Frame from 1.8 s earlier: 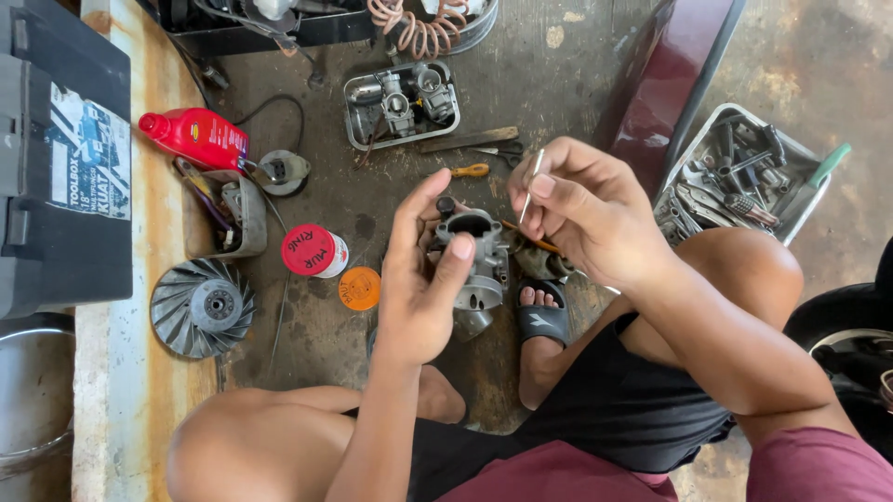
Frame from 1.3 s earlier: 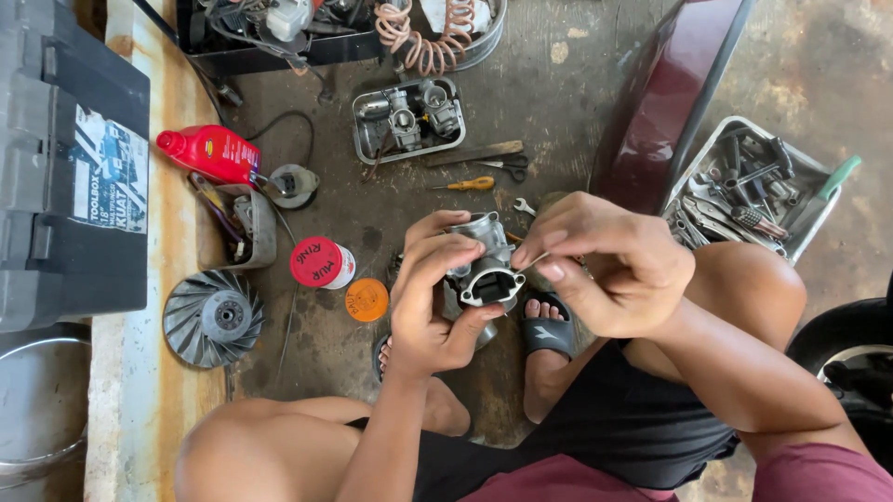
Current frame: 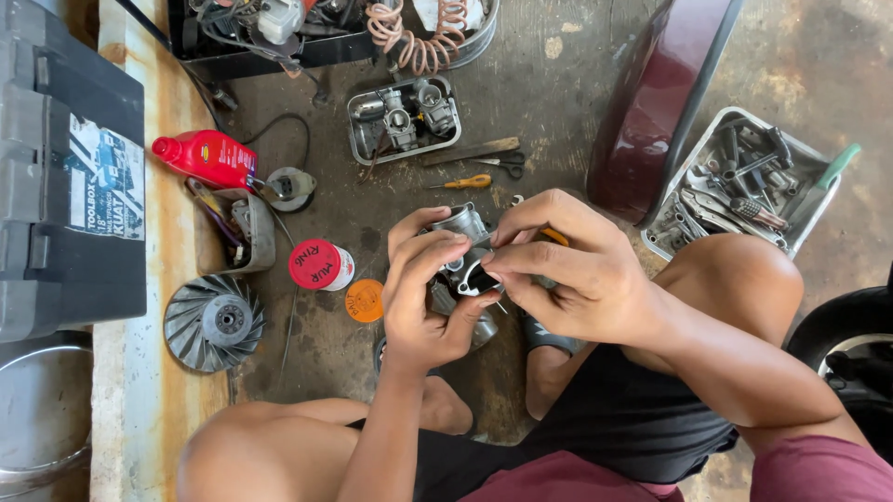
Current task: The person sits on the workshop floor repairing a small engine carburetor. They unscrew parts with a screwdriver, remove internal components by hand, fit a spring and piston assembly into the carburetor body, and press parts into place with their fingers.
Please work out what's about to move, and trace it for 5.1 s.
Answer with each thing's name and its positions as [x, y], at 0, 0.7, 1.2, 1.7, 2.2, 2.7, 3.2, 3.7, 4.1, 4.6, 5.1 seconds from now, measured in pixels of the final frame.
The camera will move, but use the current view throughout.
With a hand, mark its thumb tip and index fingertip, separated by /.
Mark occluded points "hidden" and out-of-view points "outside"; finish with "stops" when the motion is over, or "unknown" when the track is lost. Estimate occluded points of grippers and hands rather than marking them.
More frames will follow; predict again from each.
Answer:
left hand: [503, 287]/[467, 245] [502, 287]/[468, 243] [502, 286]/[465, 244] [489, 284]/[449, 231] [444, 235]/[433, 206] [439, 233]/[440, 215] [440, 231]/[438, 214] [433, 228]/[439, 214] [460, 236]/[455, 216] [449, 227]/[454, 213] [445, 231]/[457, 215]
right hand: [504, 268]/[489, 263] [503, 267]/[492, 261] [500, 272]/[489, 263] [524, 279]/[480, 249] [520, 262]/[450, 210] [508, 266]/[448, 210] [506, 266]/[450, 210] [508, 268]/[447, 210] [490, 271]/[470, 214] [480, 258]/[491, 229] [481, 254]/[500, 237]

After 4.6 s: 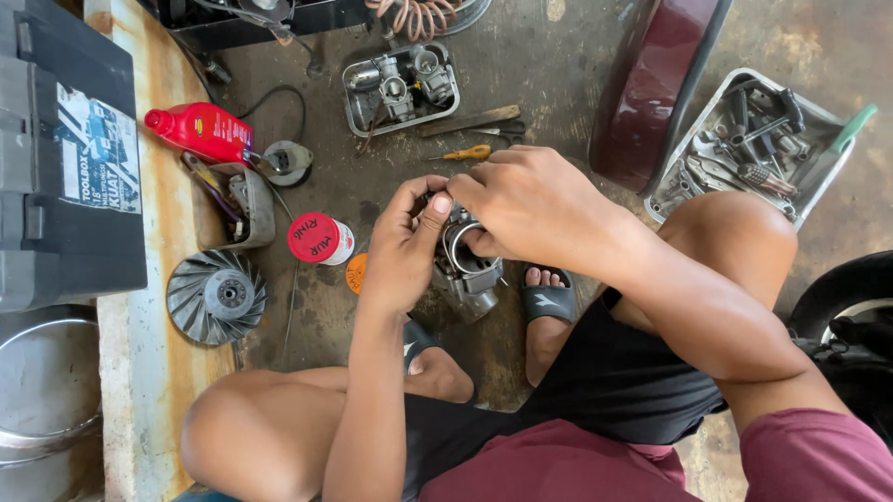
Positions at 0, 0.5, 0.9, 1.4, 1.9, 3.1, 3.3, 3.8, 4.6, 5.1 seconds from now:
left hand: [442, 197]/[447, 183] [438, 202]/[450, 186] [440, 213]/[447, 188] [444, 217]/[447, 193] [452, 218]/[452, 195] [447, 215]/[450, 200] stops
right hand: [474, 229]/[485, 199] [473, 224]/[493, 206] [474, 222]/[486, 207] [484, 242]/[467, 195] [490, 254]/[470, 198] [485, 252]/[461, 197] [484, 250]/[457, 196] [484, 251]/[459, 197] [478, 244]/[470, 198] [476, 245]/[472, 199]

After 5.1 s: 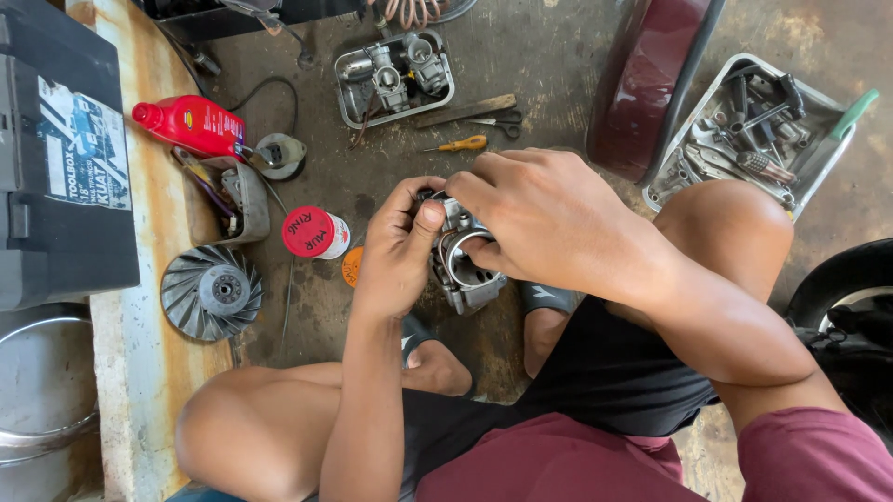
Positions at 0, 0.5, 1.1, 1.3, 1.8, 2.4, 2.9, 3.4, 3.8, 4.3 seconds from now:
silver carburetor body: [463, 251] [463, 250] [461, 250] [462, 250] [461, 246] [458, 248] [461, 250] [461, 250] [453, 260] [448, 264]
left hand: [441, 205]/[447, 190] [441, 203]/[447, 189] [443, 204]/[445, 185] [439, 204]/[444, 185] [439, 201]/[445, 187] [440, 200]/[444, 186] [440, 203]/[448, 189] [442, 214]/[442, 188] [440, 260]/[429, 209] [419, 262]/[416, 208]
right hand: [474, 238]/[469, 191] [477, 234]/[470, 191] [479, 227]/[480, 194] [477, 236]/[467, 186] [473, 235]/[472, 193] [473, 216]/[477, 193] [473, 215]/[479, 193] [483, 226]/[457, 182] [505, 278]/[449, 212] [499, 286]/[442, 229]

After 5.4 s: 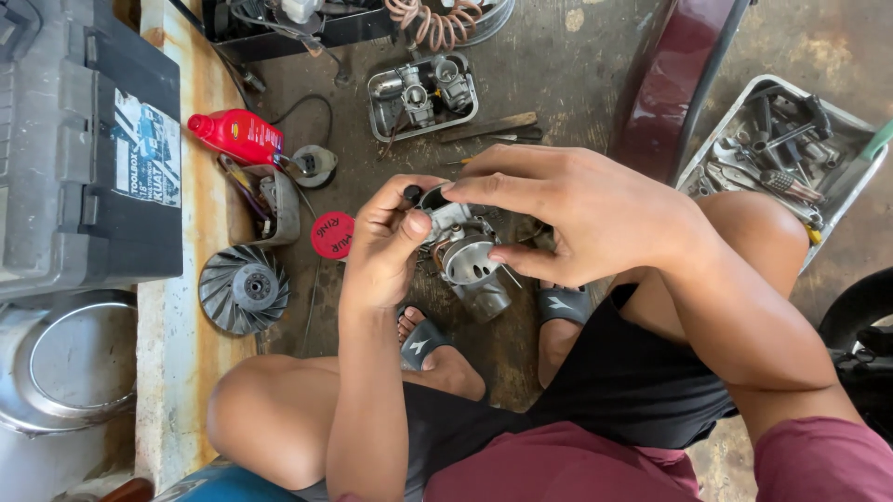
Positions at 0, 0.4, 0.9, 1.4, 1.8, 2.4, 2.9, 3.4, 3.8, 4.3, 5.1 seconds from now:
silver carburetor body: [458, 240] [418, 251] [319, 427] outside outside [307, 448] [49, 427] hidden hidden hidden hidden
left hand: [428, 219]/[435, 187] [410, 238]/[395, 204] [386, 417]/[226, 415] outside outside/[354, 476] [325, 449]/[252, 417] [24, 455]/outside unknown
right hand: [508, 256]/[453, 190] [470, 255]/[411, 213] [368, 396]/[288, 404] outside outside [282, 375]/[242, 401] [26, 240]/outside unknown

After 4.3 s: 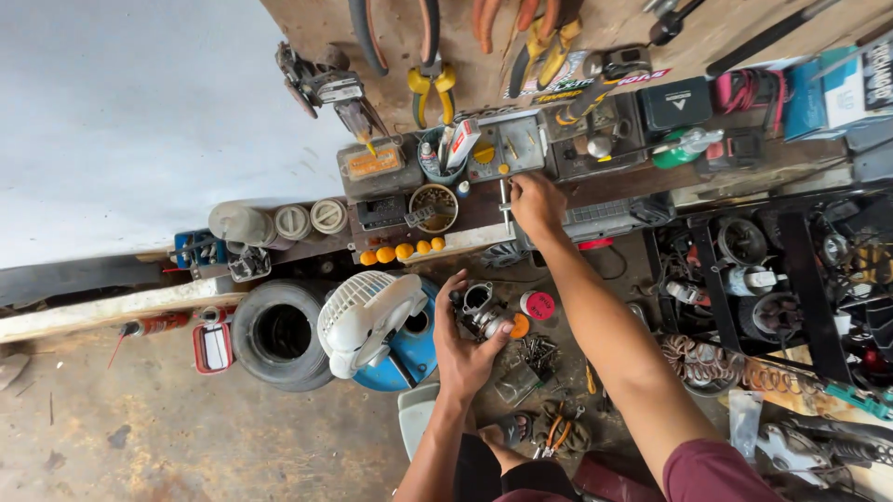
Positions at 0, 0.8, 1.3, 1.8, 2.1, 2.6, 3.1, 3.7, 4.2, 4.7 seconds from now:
silver carburetor body: [483, 311] [487, 301] [493, 329] [493, 321] [485, 310] [508, 311] [565, 304] [574, 322] [577, 328] [579, 332]
left hand: [515, 322]/[467, 283] [518, 305]/[468, 275] [524, 339]/[478, 300] [511, 329]/[484, 294] [502, 316]/[481, 292] [519, 317]/[502, 292] [571, 312]/[575, 289] [586, 324]/[591, 312] [587, 332]/[593, 321] [589, 336]/[597, 326]
right hand: [514, 185]/[514, 182] [499, 204]/[505, 203] [546, 304]/[551, 298] [552, 320]/[554, 316] [562, 322]/[561, 321] [579, 348]/[581, 343] [586, 338]/[587, 336] [562, 359]/[559, 356] [541, 370]/[544, 382] [547, 374]/[549, 383]

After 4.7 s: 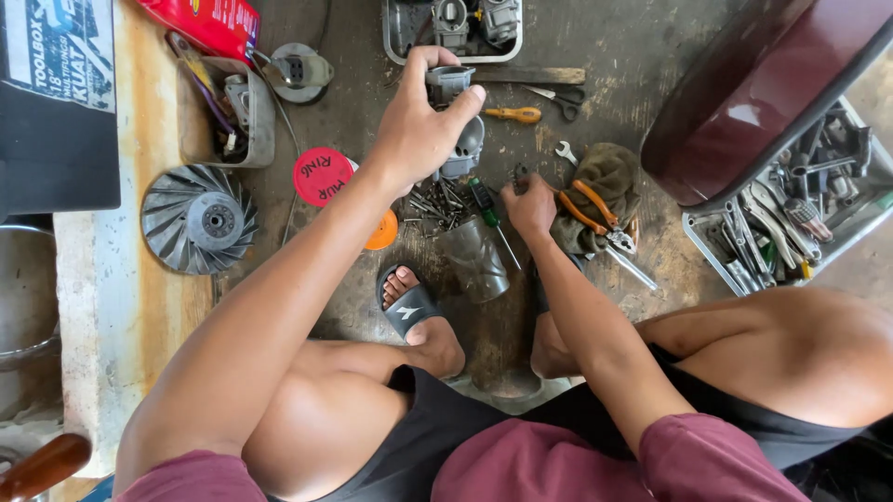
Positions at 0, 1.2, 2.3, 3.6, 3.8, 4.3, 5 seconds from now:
silver carburetor body: [456, 120] [556, 227] [548, 239] [547, 253] [546, 247] [536, 248] [525, 255]
small steel coil spring with cap: [522, 180] [621, 197] [629, 262] [630, 240] [631, 237] [613, 230] [599, 227]
left hand: [474, 98]/[455, 64] [609, 215]/[606, 177] [603, 264]/[614, 226] [608, 277]/[598, 192] [616, 314]/[571, 167] [597, 282]/[565, 179] [570, 253]/[561, 214]
right hand: [508, 187]/[521, 188] [607, 219]/[623, 194] [628, 297]/[626, 255] [629, 252]/[622, 205] [626, 247]/[619, 209] [620, 228]/[620, 195] [630, 218]/[623, 214]

